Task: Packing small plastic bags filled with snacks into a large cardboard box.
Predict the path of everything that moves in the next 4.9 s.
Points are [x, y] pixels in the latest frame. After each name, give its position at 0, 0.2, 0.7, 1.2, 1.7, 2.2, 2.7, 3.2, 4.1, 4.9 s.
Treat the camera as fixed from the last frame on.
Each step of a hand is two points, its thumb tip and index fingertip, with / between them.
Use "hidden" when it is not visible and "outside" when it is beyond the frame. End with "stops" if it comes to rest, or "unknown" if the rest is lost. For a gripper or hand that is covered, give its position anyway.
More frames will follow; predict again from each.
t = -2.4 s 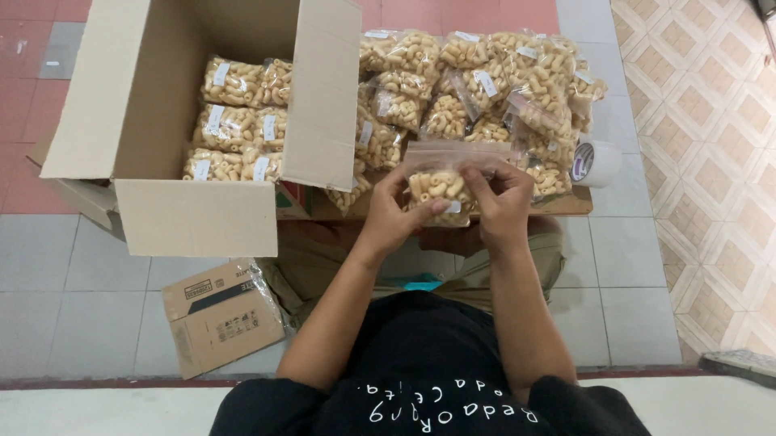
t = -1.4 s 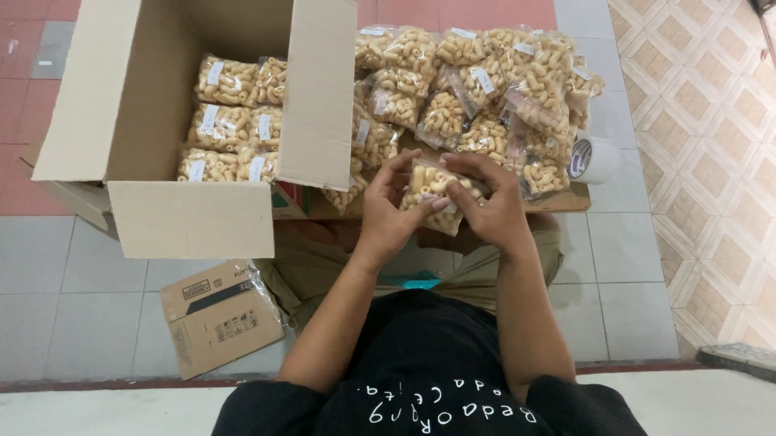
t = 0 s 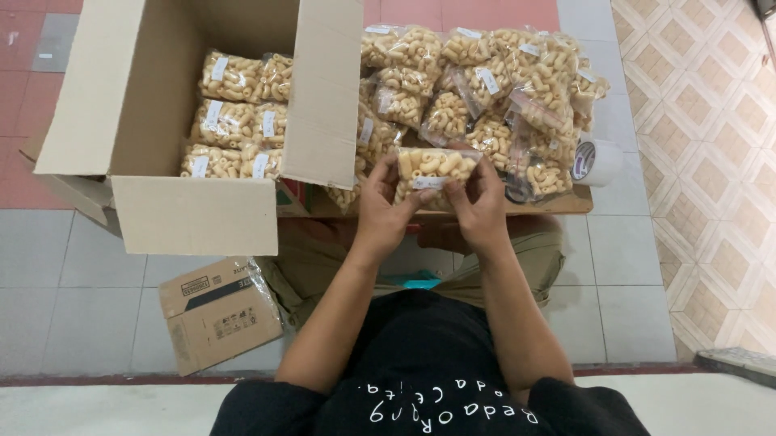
left hand: [436, 193]/[417, 158] [442, 195]/[420, 146] [435, 193]/[419, 157] [437, 193]/[411, 139] [430, 182]/[416, 154] [435, 193]/[418, 153] [427, 184]/[418, 154] [434, 193]/[419, 156] [426, 193]/[408, 150] [424, 190]/[408, 149]
right hand: [445, 183]/[451, 148] [453, 180]/[451, 159] [449, 171]/[447, 173] [445, 180]/[447, 167] [434, 192]/[449, 153] [454, 183]/[443, 159] [458, 175]/[453, 171] [436, 187]/[452, 161] [443, 182]/[448, 167] [439, 180]/[443, 161]

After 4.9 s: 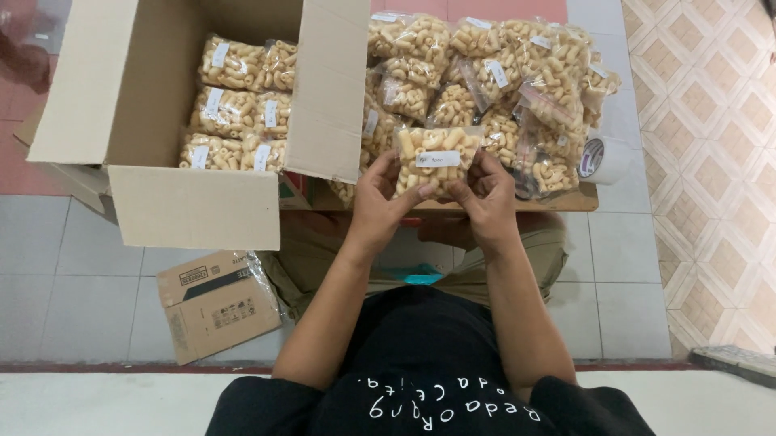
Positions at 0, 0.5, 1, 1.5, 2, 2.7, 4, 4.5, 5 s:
left hand: [432, 187]/[416, 145] [435, 191]/[418, 157] [442, 184]/[420, 137] [447, 175]/[435, 144] [440, 174]/[433, 146] [438, 176]/[429, 147] [437, 180]/[423, 153] [436, 182]/[424, 160] [442, 188]/[427, 154]
right hand: [449, 178]/[452, 158] [464, 171]/[465, 165] [450, 167]/[457, 154] [459, 154]/[465, 160] [455, 157]/[466, 164] [461, 165]/[459, 150] [450, 169]/[454, 156] [450, 180]/[454, 153] [450, 177]/[462, 146]

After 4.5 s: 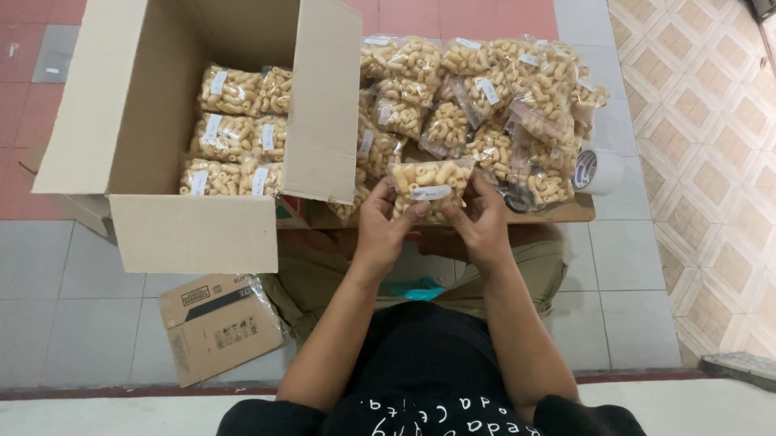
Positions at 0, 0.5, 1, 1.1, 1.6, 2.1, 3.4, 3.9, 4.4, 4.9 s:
left hand: [429, 201]/[417, 180] [435, 207]/[420, 174] [432, 203]/[422, 175] [425, 202]/[417, 177] [432, 205]/[423, 178] [438, 216]/[425, 175] [438, 204]/[425, 172] [442, 201]/[425, 162] [430, 194]/[417, 166] [441, 203]/[425, 170]
right hand: [442, 200]/[446, 173] [442, 197]/[453, 166] [450, 196]/[454, 164] [449, 196]/[454, 166] [450, 199]/[453, 168] [455, 195]/[451, 181] [452, 185]/[456, 190] [449, 191]/[458, 165] [430, 209]/[452, 167] [438, 206]/[460, 170]

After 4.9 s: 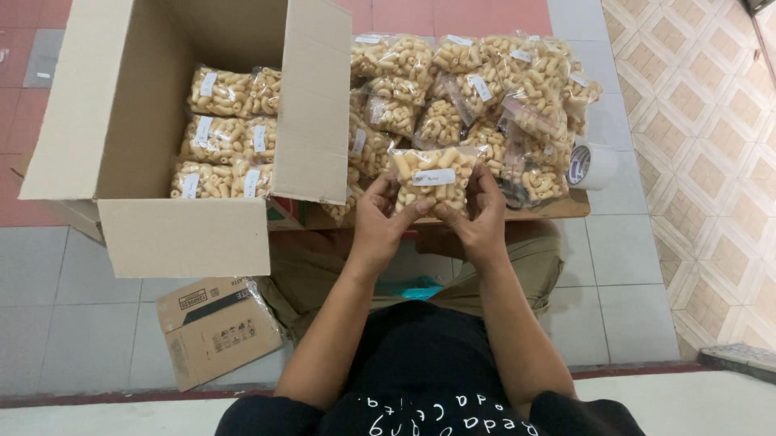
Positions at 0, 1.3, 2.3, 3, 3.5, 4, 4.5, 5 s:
clear snack bag with white label: [433, 179] [426, 146] [381, 108] [275, 115] [188, 140] [190, 185] [185, 181] [184, 177]
left hand: [433, 201]/[418, 168] [411, 156]/[404, 144] [356, 143]/[326, 106] [198, 149]/[175, 127] [118, 185]/[93, 166] [135, 191]/[107, 175] [137, 187]/[115, 170] [134, 187]/[115, 173]
right hand: [431, 204]/[452, 167] [440, 140]/[445, 138] [406, 96]/[405, 94] [277, 91]/[287, 83] [175, 126]/[175, 104] [176, 165]/[180, 153] [186, 167]/[159, 153] [194, 179]/[146, 154]

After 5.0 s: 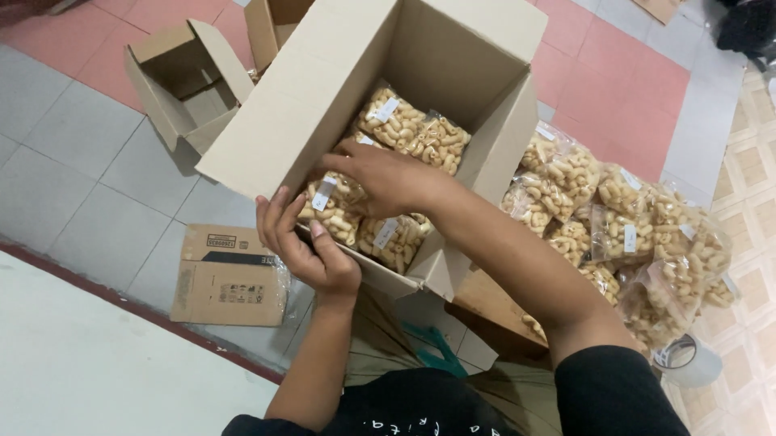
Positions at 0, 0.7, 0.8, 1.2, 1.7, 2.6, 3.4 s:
clear bag of macaroni snacks: [567, 240] [567, 240] [567, 240] [567, 240] [567, 240] [574, 246] [552, 246]
left hand: [313, 222]/[302, 199] [313, 224]/[300, 202] [316, 226]/[305, 203] [317, 241]/[319, 222] [518, 323]/[543, 315] [565, 312]/[564, 297] [574, 328]/[571, 312]
right hand: [350, 218]/[321, 174] [350, 220]/[322, 189] [349, 221]/[325, 196] [346, 222]/[341, 204] [537, 304]/[535, 293] [574, 278]/[581, 268] [556, 274]/[573, 246]

